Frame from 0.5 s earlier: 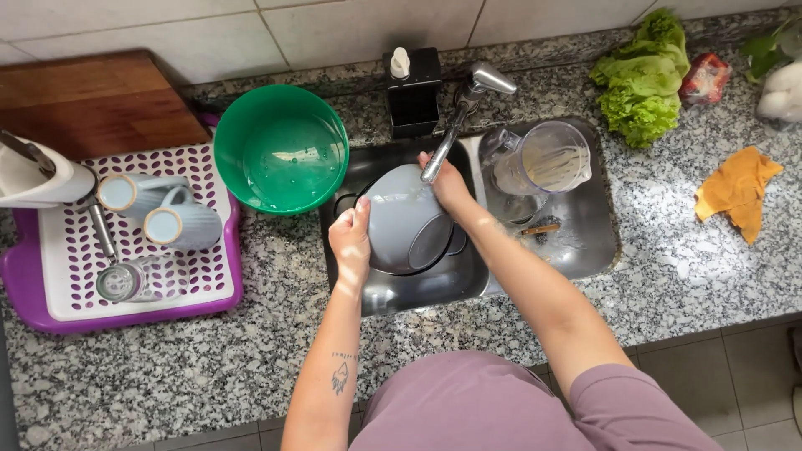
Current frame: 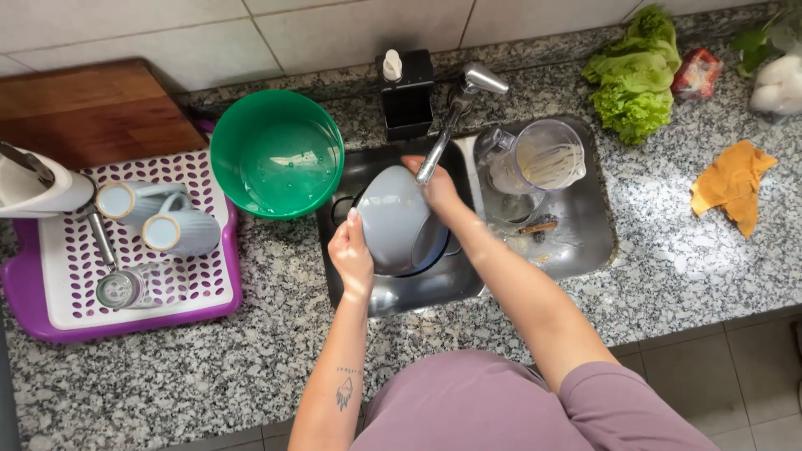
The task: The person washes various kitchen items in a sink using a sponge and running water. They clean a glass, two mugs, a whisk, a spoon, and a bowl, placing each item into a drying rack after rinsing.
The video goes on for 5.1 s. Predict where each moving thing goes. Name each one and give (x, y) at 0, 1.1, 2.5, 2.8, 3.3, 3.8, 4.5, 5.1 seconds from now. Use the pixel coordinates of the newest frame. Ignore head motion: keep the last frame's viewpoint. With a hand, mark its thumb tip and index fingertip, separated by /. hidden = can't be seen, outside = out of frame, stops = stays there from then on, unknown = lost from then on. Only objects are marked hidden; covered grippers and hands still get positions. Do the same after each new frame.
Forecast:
gray bowl: (399, 220) (372, 211) (394, 217) (429, 218) (393, 227) (416, 236) (409, 247) (404, 282)
left hand: (357, 216)/(369, 235) (314, 231)/(337, 223) (339, 228)/(362, 227) (377, 248)/(391, 247) (334, 254)/(368, 254) (416, 288)/(385, 278) (393, 279)/(343, 248) (326, 328)/(318, 293)
right hand: (407, 164)/(400, 162) (398, 199)/(390, 208) (463, 212)/(459, 210) (480, 186)/(477, 191) (424, 173)/(419, 180) (468, 227)/(458, 195) (453, 251)/(453, 219) (477, 286)/(472, 281)

